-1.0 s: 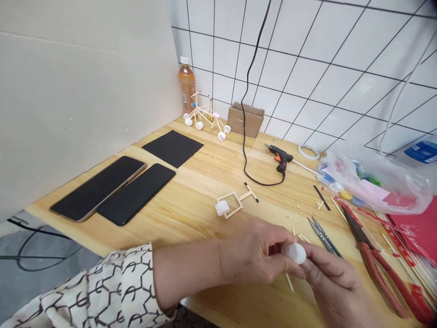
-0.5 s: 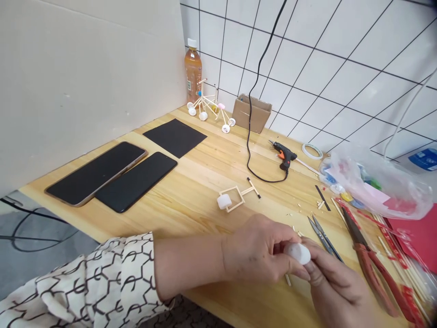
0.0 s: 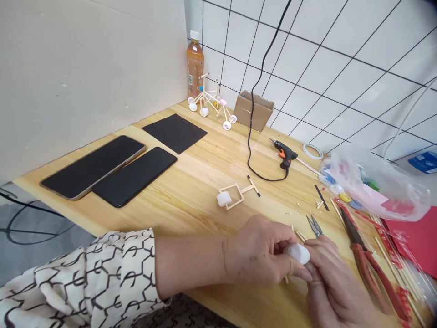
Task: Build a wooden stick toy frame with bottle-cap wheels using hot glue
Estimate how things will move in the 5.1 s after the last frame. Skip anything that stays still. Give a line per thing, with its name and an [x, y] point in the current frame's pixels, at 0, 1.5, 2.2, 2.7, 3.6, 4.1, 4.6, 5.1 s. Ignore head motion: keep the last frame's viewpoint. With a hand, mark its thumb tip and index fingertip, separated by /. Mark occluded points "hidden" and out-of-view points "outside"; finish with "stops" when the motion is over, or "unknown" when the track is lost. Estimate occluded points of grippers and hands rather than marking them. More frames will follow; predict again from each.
white bottle cap: [298, 254] [298, 230] [299, 237] [305, 248] [306, 240] [305, 242] [301, 247] [295, 249]
wooden axle stick with a white cap wheel: hidden [305, 235] [299, 242] [306, 250] [302, 245] [303, 247] hidden hidden
left hand: [312, 278]/[299, 267] [307, 231]/[309, 232] [308, 241]/[307, 239] [316, 263]/[311, 249] [312, 245]/[314, 242] [310, 252]/[313, 242] [310, 271]/[306, 248] [309, 271]/[303, 261]
right hand: [304, 263]/[290, 253] [316, 248]/[307, 249] [315, 257]/[302, 261] [319, 265]/[306, 264] [317, 264]/[307, 267] [317, 265]/[304, 262] [315, 269]/[304, 268] [306, 256]/[299, 266]

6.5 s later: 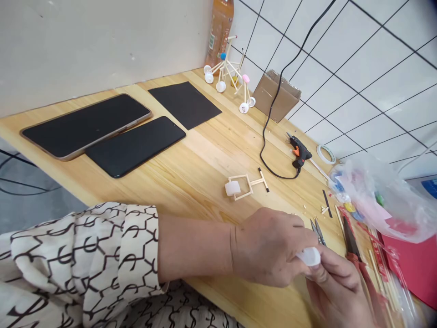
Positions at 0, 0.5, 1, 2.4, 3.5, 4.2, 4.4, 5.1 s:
white bottle cap: [309, 257] [302, 239] [301, 242] hidden [308, 230] [300, 210] [301, 213] [300, 216]
wooden axle stick with a white cap wheel: hidden [321, 249] [312, 253] [298, 244] [317, 249] [303, 223] [297, 223] [301, 226]
left hand: [313, 268]/[305, 257] [307, 249]/[312, 239] [309, 263]/[313, 244] [317, 226]/[303, 241] [313, 196]/[313, 239] [305, 180]/[301, 214] [306, 186]/[301, 216] [301, 187]/[295, 213]
right hand: [308, 262]/[303, 245] [321, 262]/[320, 253] [320, 263]/[313, 259] [307, 267]/[299, 258] [326, 269]/[312, 264] [312, 243]/[299, 235] [307, 247]/[295, 237] [305, 241]/[296, 236]

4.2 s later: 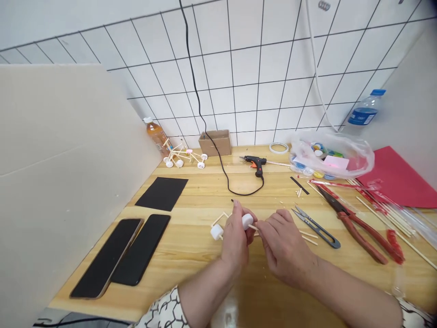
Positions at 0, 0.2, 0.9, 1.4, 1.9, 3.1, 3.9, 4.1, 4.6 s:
white bottle cap: [247, 220] [249, 222] [250, 224] [251, 226] [254, 222] [256, 235] [256, 221] [247, 205] [250, 210]
wooden axle stick with a white cap wheel: [254, 228] [255, 228] [256, 229] [256, 229] [254, 226] hidden [263, 242] [264, 210] [264, 208]
left hand: [238, 200]/[251, 222] [241, 203]/[253, 222] [237, 207]/[251, 223] [238, 212]/[251, 224] [244, 209]/[258, 218] [264, 239]/[271, 225] [253, 219]/[258, 215] [244, 205]/[253, 205] [244, 200]/[262, 207]
right hand: [266, 237]/[255, 238] [267, 242]/[257, 241] [262, 239]/[253, 240] [263, 239]/[255, 242] [262, 227]/[257, 234] [280, 240]/[270, 235] [272, 227]/[273, 235] [274, 214]/[274, 220] [266, 220]/[267, 227]

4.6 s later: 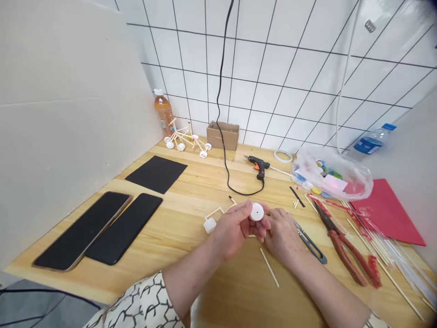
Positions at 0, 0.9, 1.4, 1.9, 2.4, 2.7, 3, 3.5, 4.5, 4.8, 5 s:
white bottle cap: [257, 212] [253, 207] [249, 202] [249, 202] [250, 203] [250, 203] [250, 203] [255, 206] [260, 212] [258, 210] [257, 209]
red-handled long-nose pliers: [335, 235] [338, 236] [309, 239] [291, 243] [292, 244] [296, 240] [326, 233] [327, 239] stops
grey thread snips: [309, 243] [309, 243] [309, 243] [309, 243] [309, 243] [309, 243] [309, 243] [309, 243] [296, 228] [284, 228] [282, 229]
left hand: [253, 201]/[269, 211] [251, 197]/[262, 206] [247, 191]/[257, 200] [249, 193]/[257, 202] [252, 197]/[256, 203] [252, 197]/[256, 201] [253, 198]/[255, 199] [258, 204]/[258, 208] [261, 210]/[267, 210] [259, 208]/[264, 208] [259, 208]/[263, 208]
right hand: [263, 224]/[262, 231] [334, 240]/[347, 247] [313, 257]/[304, 239] [296, 256]/[287, 238] [296, 257]/[288, 240] [301, 253]/[294, 237] [323, 242]/[327, 239] [317, 243]/[324, 242] [299, 242]/[291, 230] [286, 240]/[280, 233] [284, 242]/[276, 235]

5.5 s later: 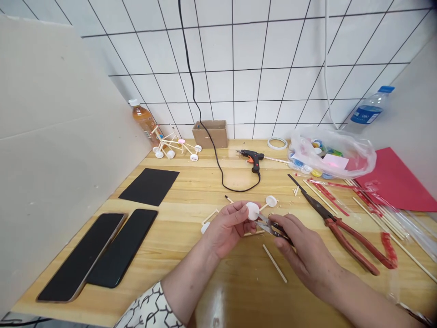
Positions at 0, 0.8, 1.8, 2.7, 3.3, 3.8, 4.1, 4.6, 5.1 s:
white bottle cap: [252, 211] [257, 216] [261, 222] [261, 223] [261, 221] [263, 223] [262, 221] [254, 212] [252, 209]
grey thread snips: [276, 229] [279, 228] [281, 232] [284, 234] [285, 232] [287, 234] [288, 233] [290, 231] [307, 207]
left hand: [252, 209]/[259, 207] [257, 216]/[263, 209] [268, 236]/[260, 219] [268, 236]/[260, 221] [267, 230]/[259, 222] [267, 232]/[260, 222] [269, 229]/[260, 222] [256, 216]/[251, 207] [251, 207]/[257, 203]
right hand: [276, 237]/[266, 221] [280, 234]/[274, 238] [276, 235]/[277, 255] [274, 234]/[276, 256] [278, 237]/[275, 240] [274, 236]/[274, 254] [277, 237]/[278, 247] [278, 232]/[277, 249] [299, 207]/[303, 211]

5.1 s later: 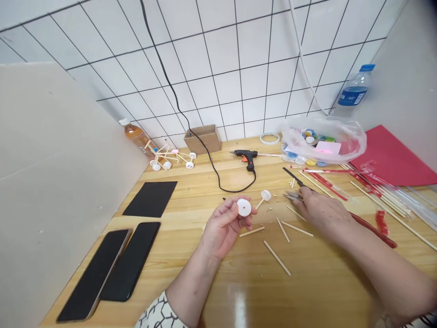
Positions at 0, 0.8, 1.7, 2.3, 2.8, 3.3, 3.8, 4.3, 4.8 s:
white bottle cap: [244, 208] [246, 212] [237, 202] [244, 209] [247, 216] [250, 218] [254, 223] [257, 226] [260, 229]
wooden axle stick with a white cap wheel: [263, 199] [263, 199] [257, 204] [263, 207] [260, 219] [263, 219] [265, 225] [262, 228] [249, 231]
left hand: [242, 206]/[249, 201] [242, 209]/[250, 205] [233, 198]/[242, 197] [242, 205]/[245, 201] [256, 228]/[254, 207] [258, 230]/[256, 210] [262, 232]/[263, 215] [265, 238]/[271, 226] [268, 243]/[267, 222]
right hand: [295, 199]/[301, 202] [295, 204]/[300, 203] [265, 200]/[262, 204] [263, 206]/[263, 209] [275, 221]/[265, 220] [277, 222]/[270, 225] [275, 223]/[275, 235] [269, 227]/[269, 240] [263, 231]/[262, 242]

